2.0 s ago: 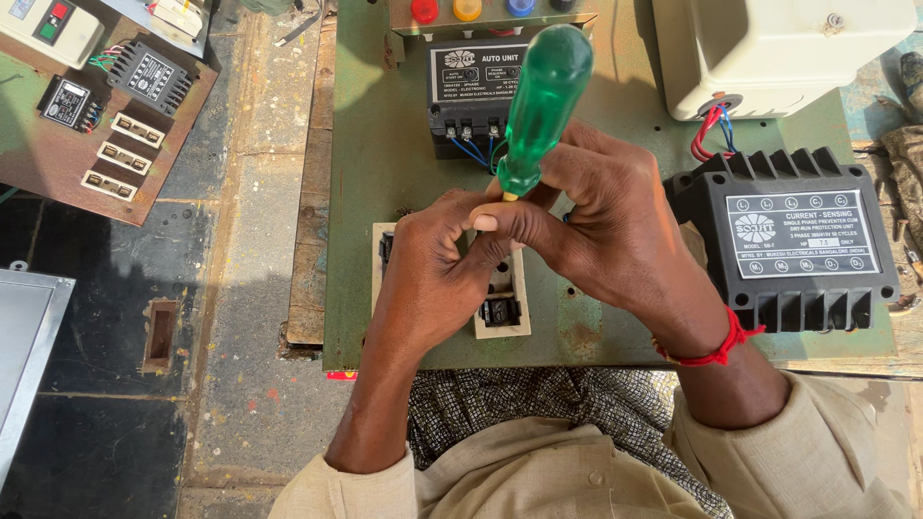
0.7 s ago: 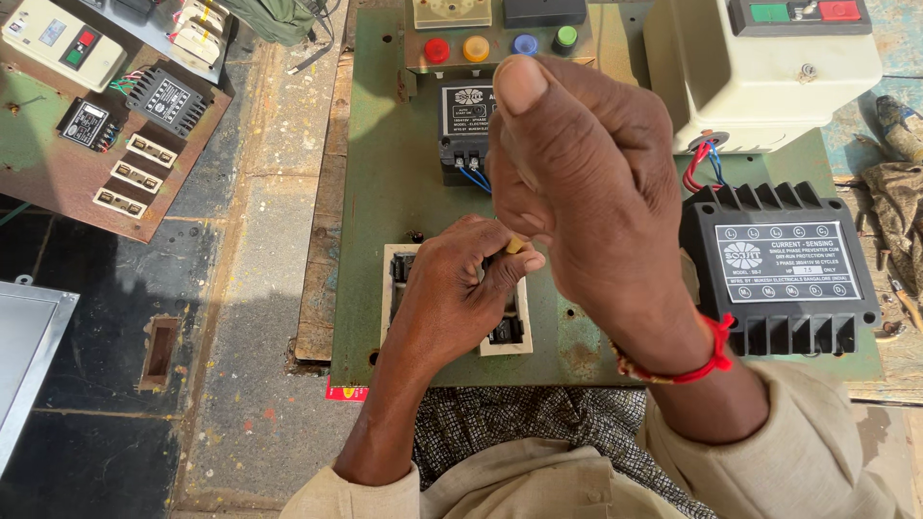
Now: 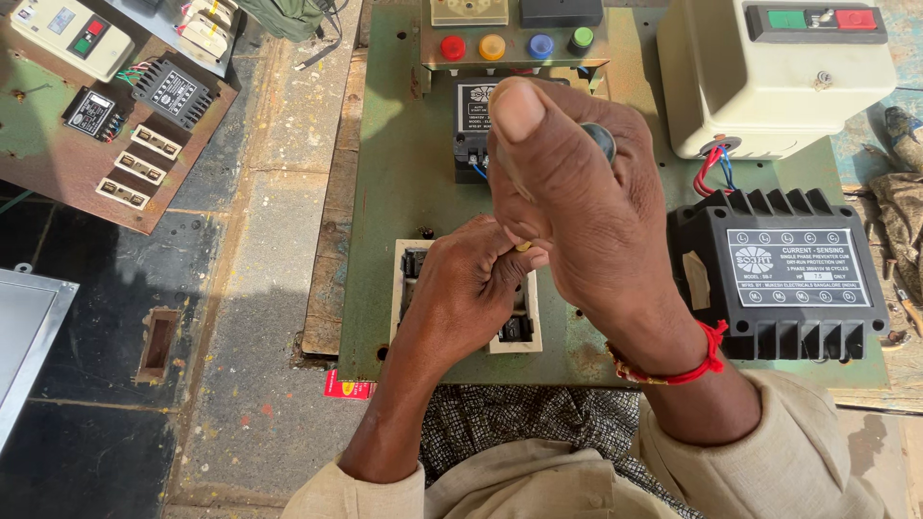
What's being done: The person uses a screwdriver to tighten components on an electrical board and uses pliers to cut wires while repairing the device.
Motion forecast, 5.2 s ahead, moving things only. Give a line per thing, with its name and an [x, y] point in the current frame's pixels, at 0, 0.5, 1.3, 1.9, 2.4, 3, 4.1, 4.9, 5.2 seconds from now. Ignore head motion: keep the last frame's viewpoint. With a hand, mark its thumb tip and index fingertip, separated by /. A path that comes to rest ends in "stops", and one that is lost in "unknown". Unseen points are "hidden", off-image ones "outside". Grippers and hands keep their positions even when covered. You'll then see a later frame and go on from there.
green-handled screwdriver: [588, 148] [562, 145] [691, 219] [684, 204] outside [870, 194] [903, 321] stops
green metal panel with electrical components: [613, 202] [613, 202] [613, 202] [613, 202] [613, 202] [613, 202] [602, 215] [675, 180] [776, 16]
left hand: [541, 252]/[546, 234] [533, 253]/[536, 241] [538, 384]/[513, 246] [558, 359]/[551, 248] [617, 369]/[618, 284] [659, 410]/[683, 300] [621, 401]/[626, 327] [659, 323]/[667, 303] [813, 83]/[850, 81]
right hand: [524, 106]/[540, 207] [481, 103]/[520, 189] [661, 143]/[668, 185] [608, 217]/[611, 197] outside [851, 243]/[877, 212] [721, 349]/[811, 291] outside [921, 276]/outside

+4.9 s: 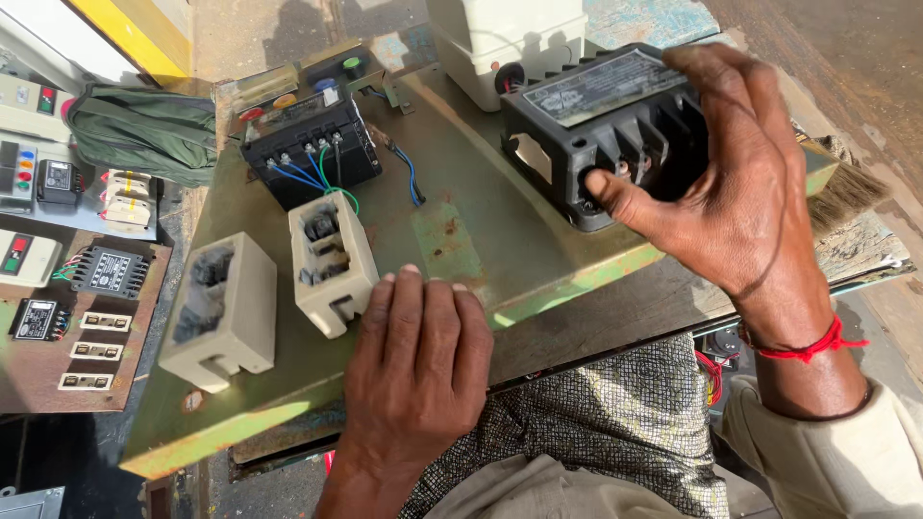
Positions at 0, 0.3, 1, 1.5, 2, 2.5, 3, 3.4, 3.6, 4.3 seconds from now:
green metal panel with electrical components: [440, 209] [418, 101] outside outside outside outside outside outside outside outside
pink-handled pliers: hidden [552, 211] [545, 222] [337, 174] [301, 134] [330, 108] [306, 135] [315, 134] [292, 138] [295, 142]
left hand: [464, 309]/[458, 292] [343, 144]/[352, 138] outside outside outside outside outside outside outside outside
right hand: [604, 195]/[684, 88] [615, 211]/[634, 184] [555, 242]/[524, 239] [359, 263]/[296, 195] [338, 210]/[244, 159] [339, 214]/[344, 170] [326, 201]/[247, 175] [328, 222]/[281, 167] [327, 205]/[240, 175] [321, 221]/[248, 181]

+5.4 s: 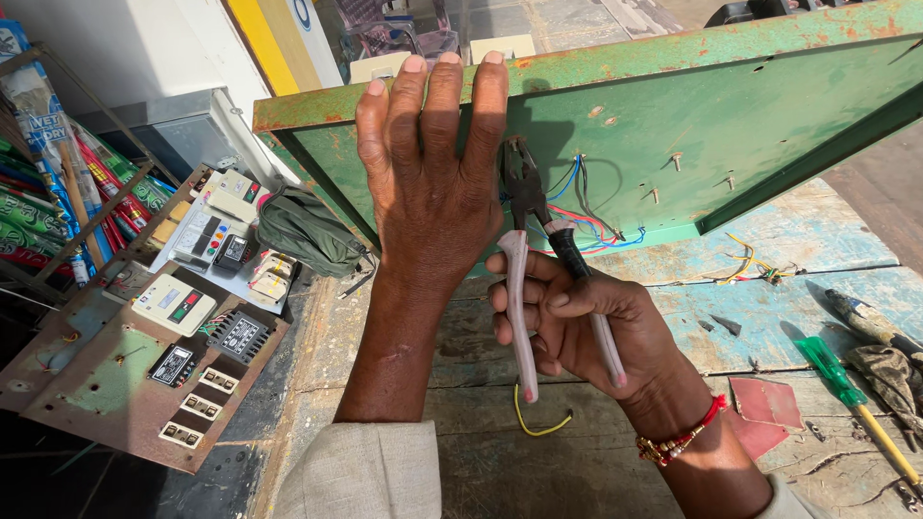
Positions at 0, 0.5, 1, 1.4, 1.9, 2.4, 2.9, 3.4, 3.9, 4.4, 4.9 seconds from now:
green metal panel with electrical components: [603, 144] [597, 144] [591, 150] [590, 148] [584, 146] [590, 147] [587, 151] [588, 149] [585, 155] [592, 150] [597, 148]
right hand: [573, 298]/[497, 261] [540, 306]/[500, 269] [579, 317]/[488, 275] [527, 332]/[503, 284] [540, 305]/[494, 265] [545, 310]/[493, 259] [553, 309]/[497, 262] [540, 319]/[503, 279] [533, 316]/[514, 278] [534, 314]/[532, 276] [533, 313]/[514, 278]

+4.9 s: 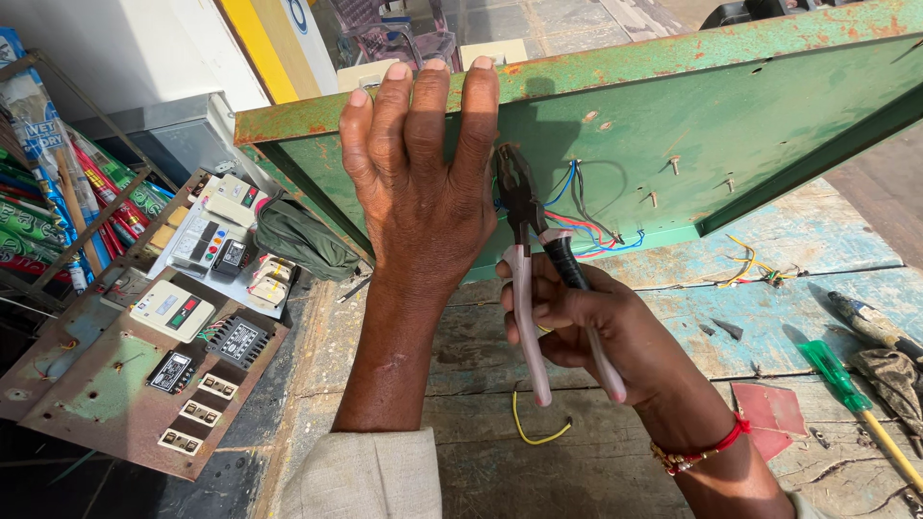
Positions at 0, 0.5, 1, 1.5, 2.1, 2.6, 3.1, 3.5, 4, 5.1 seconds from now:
pink-handled pliers: [538, 252] [510, 319] [523, 357] stops
left hand: [460, 142]/[476, 81] [454, 144]/[469, 82] [460, 151]/[474, 94] [470, 158]/[478, 98] [464, 161]/[475, 99] [457, 160]/[474, 96] [453, 158]/[477, 94] [458, 159]/[477, 94] [461, 162]/[478, 100] [461, 164]/[477, 102]
right hand: [531, 315]/[512, 280] [530, 362]/[533, 338] [516, 229]/[502, 241] [518, 157]/[500, 169] [526, 159]/[501, 170] [524, 158]/[501, 170] [531, 158]/[506, 167] [526, 156]/[507, 168] [524, 156]/[494, 176] [522, 156]/[494, 173]

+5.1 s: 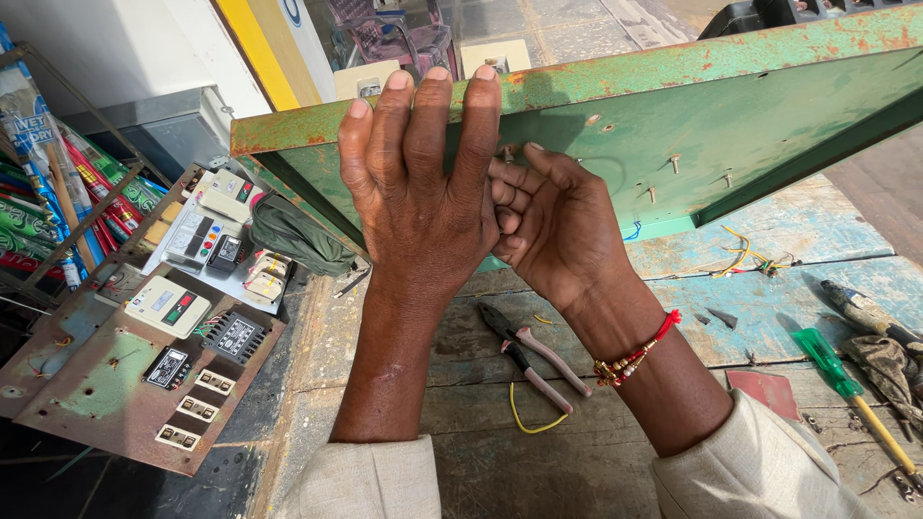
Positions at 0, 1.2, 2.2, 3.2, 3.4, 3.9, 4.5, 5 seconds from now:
left hand: [464, 155]/[481, 91] [458, 158]/[476, 91] [462, 156]/[491, 97] [461, 162]/[491, 102] [473, 165]/[492, 109] stops
right hand: [528, 147]/[498, 166] [520, 176]/[499, 189] [534, 152]/[504, 166] [538, 142]/[494, 162] [534, 151]/[490, 174] [522, 150]/[497, 168] [502, 156]/[496, 179] [506, 150]/[496, 175]

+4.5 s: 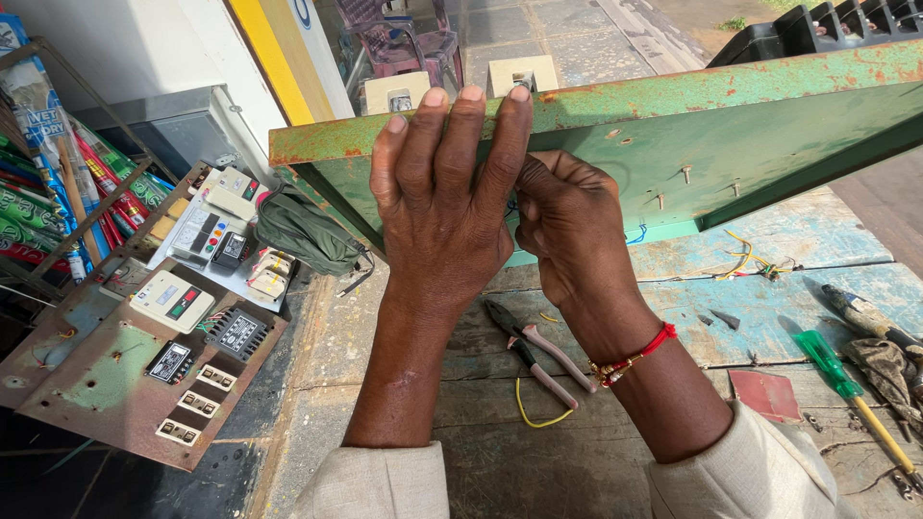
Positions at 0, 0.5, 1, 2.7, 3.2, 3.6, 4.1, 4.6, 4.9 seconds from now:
green metal panel with electrical components: [603, 156] [603, 157] [603, 157] hidden hidden hidden [581, 178] [577, 175] [570, 257]
right hand: [521, 156]/[514, 178] [525, 150]/[515, 175] [509, 161]/[510, 178] [724, 364]/[738, 368] [880, 355]/[856, 363] [755, 357]/[746, 350] [592, 368]/[591, 337] [578, 225]/[577, 204] [549, 275]/[579, 211]

